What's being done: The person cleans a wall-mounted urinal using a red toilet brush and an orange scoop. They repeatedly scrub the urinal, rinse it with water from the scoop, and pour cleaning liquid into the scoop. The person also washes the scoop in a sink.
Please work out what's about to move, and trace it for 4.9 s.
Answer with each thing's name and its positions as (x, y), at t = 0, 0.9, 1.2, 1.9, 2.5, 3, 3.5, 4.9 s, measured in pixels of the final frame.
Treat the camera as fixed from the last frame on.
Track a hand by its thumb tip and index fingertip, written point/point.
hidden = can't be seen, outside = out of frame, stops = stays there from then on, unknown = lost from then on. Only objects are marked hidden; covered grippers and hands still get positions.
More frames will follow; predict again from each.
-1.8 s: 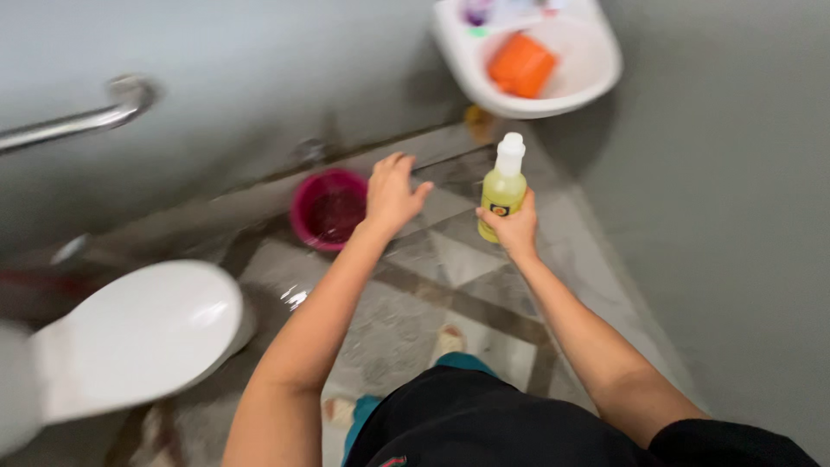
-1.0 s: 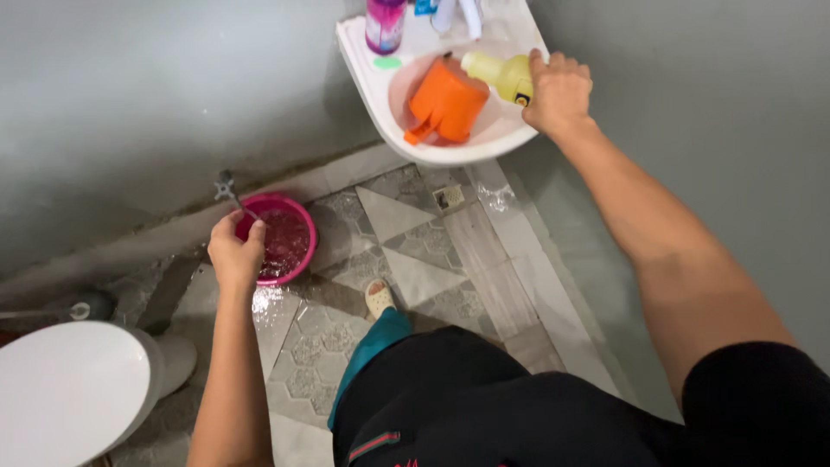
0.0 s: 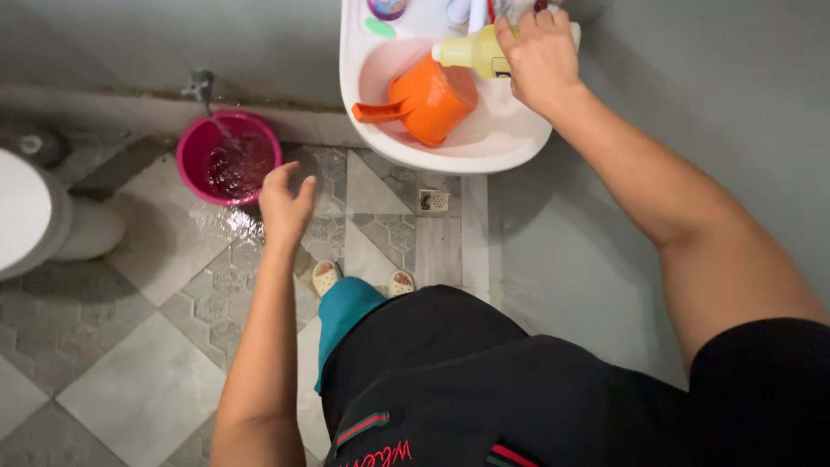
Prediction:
yellow cleaning liquid bottle: (495, 51) (514, 72) (521, 71) (492, 34) (497, 60) (477, 71) (544, 62) (564, 66)
orange plastic scoop: (432, 100) (432, 100) (432, 100) (432, 100) (432, 100) (432, 100) (456, 97) (463, 96)
left hand: (311, 178)/(295, 162) (244, 211)/(229, 199) (242, 213)/(228, 201) (241, 221)/(229, 210) (371, 134)/(352, 97) (347, 140)/(333, 125) (405, 108)/(393, 105) (399, 145)/(391, 136)
right hand: (521, 59)/(503, 22) (542, 85)/(529, 48) (545, 83)/(535, 47) (528, 50)/(519, 34) (519, 78)/(501, 35) (500, 89)/(488, 48) (573, 79)/(561, 41) (592, 77)/(577, 49)

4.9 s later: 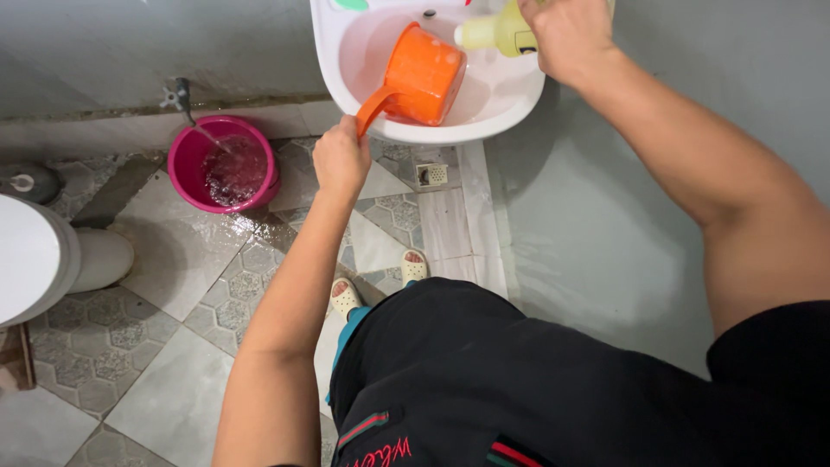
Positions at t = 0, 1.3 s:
yellow cleaning liquid bottle: (517, 29) (469, 25)
right hand: (547, 36)/(528, 9) (509, 34)/(494, 16)

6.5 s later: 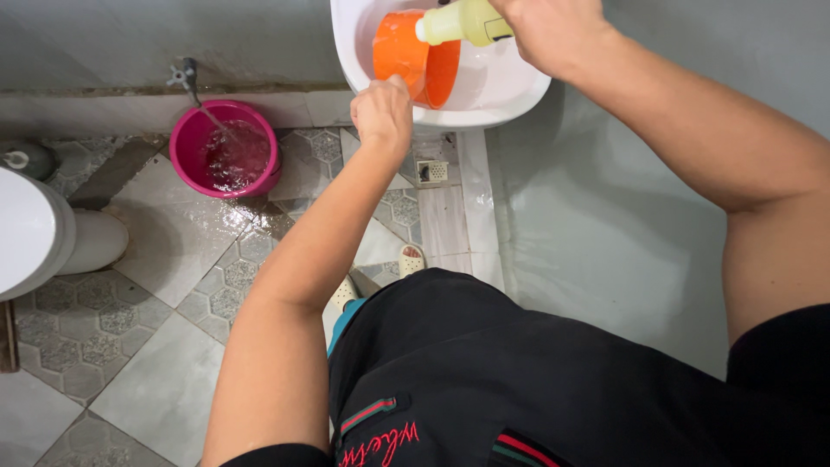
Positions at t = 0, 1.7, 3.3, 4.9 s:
yellow cleaning liquid bottle: (480, 19) outside outside outside
orange plastic scoop: (415, 60) (437, 45) (432, 36) (468, 40)
left hand: (389, 109)/(384, 98) (398, 78)/(393, 90) (377, 115)/(371, 124) (396, 60)/(424, 83)
right hand: (523, 18)/(500, 5) outside outside (562, 6)/outside

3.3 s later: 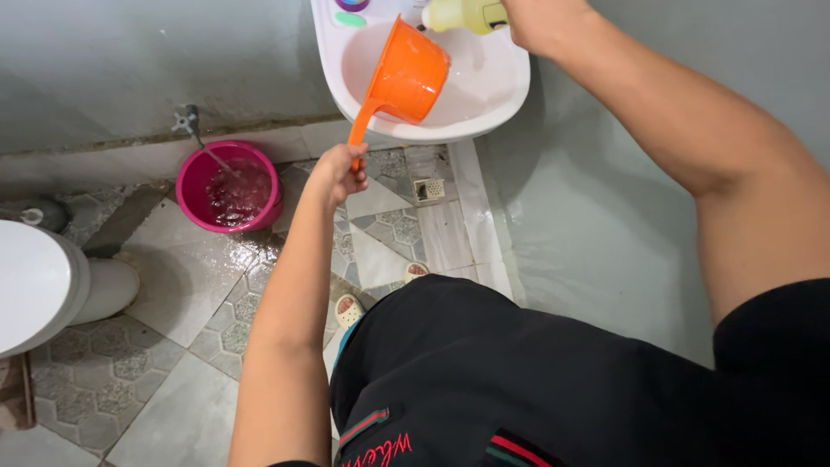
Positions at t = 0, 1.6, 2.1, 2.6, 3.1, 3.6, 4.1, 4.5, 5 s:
yellow cleaning liquid bottle: (482, 12) (470, 32) (482, 24) (493, 17) (465, 55) (280, 77) outside outside outside
orange plastic scoop: (409, 73) (437, 75) (435, 75) (399, 60) (396, 83) (429, 62) stops
left hand: (364, 147)/(358, 156) (377, 97)/(404, 114) (377, 96)/(405, 115) (372, 88)/(388, 110) (388, 123)/(380, 143) (256, 159)/(246, 156) outside outside outside
right hand: (521, 17)/(511, 5) (519, 36)/(490, 21) unknown

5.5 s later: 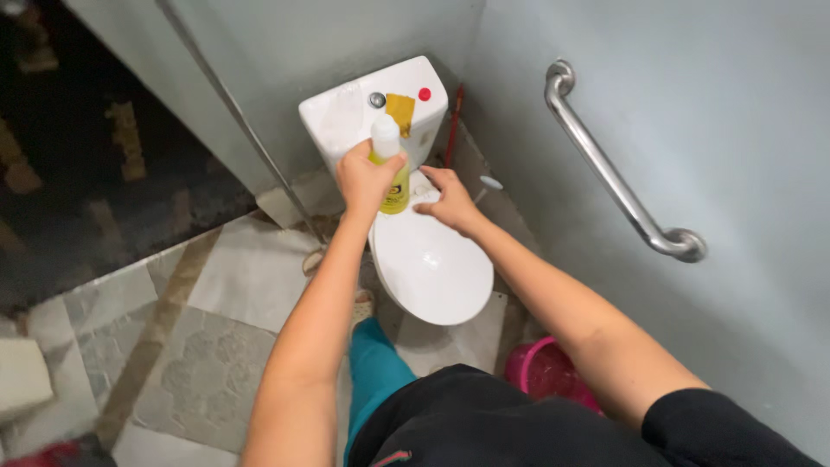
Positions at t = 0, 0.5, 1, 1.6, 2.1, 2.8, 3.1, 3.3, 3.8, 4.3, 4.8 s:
yellow cleaning liquid bottle: (390, 169) (352, 53) (366, 31) (360, 39) stops
yellow scrub sponge: (401, 112) (409, 92) (405, 73) (498, 235) outside (584, 413) (555, 310) (547, 285) (555, 272) (547, 227) (546, 240)
red bottle cap: (424, 95) (424, 95) (424, 95) (424, 95) (424, 95) (424, 95) (424, 95) (424, 95) (409, 57) outside (355, 10)
left hand: (403, 155)/(386, 145) (370, 72)/(349, 57) (380, 56)/(360, 35) (392, 156)/(375, 127) (504, 260)/(504, 230) (487, 186)/(488, 171) (457, 98)/(457, 86) (436, 76)/(441, 51) (426, 74)/(427, 67) (381, 10)/outside (354, 27)/(352, 13)
right hand: (416, 211)/(422, 167) (406, 119)/(410, 100) (402, 96)/(406, 86) (491, 238)/(500, 237) outside (604, 403)/(593, 396) (569, 300)/(561, 296) (557, 279)/(553, 275) (564, 267)/(560, 265) (556, 222)/(550, 220) (557, 232)/(551, 229)

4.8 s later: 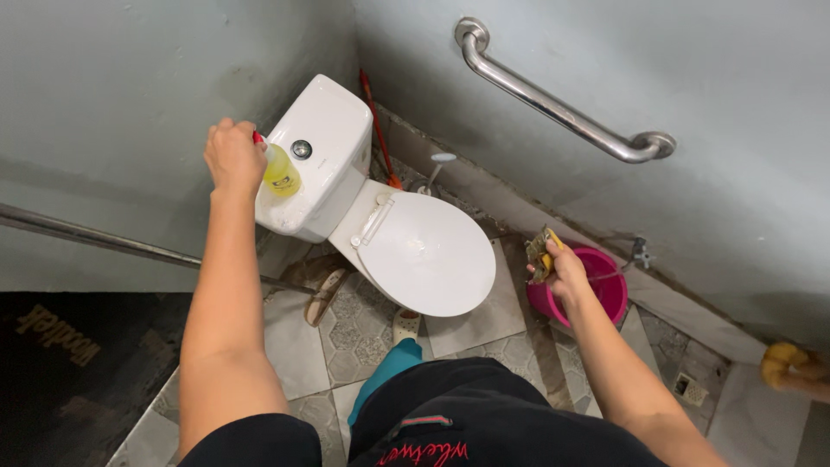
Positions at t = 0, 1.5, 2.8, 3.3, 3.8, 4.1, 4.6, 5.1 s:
yellow scrub sponge: (542, 256) (633, 375) outside outside outside outside outside outside
red bottle cap: (257, 136) (270, 122) hidden hidden hidden hidden hidden hidden
left hand: (262, 146)/(253, 133) (498, 198)/(498, 170) outside outside outside outside outside outside
right hand: (549, 241)/(541, 238) (655, 370)/(648, 357) outside outside outside outside outside outside

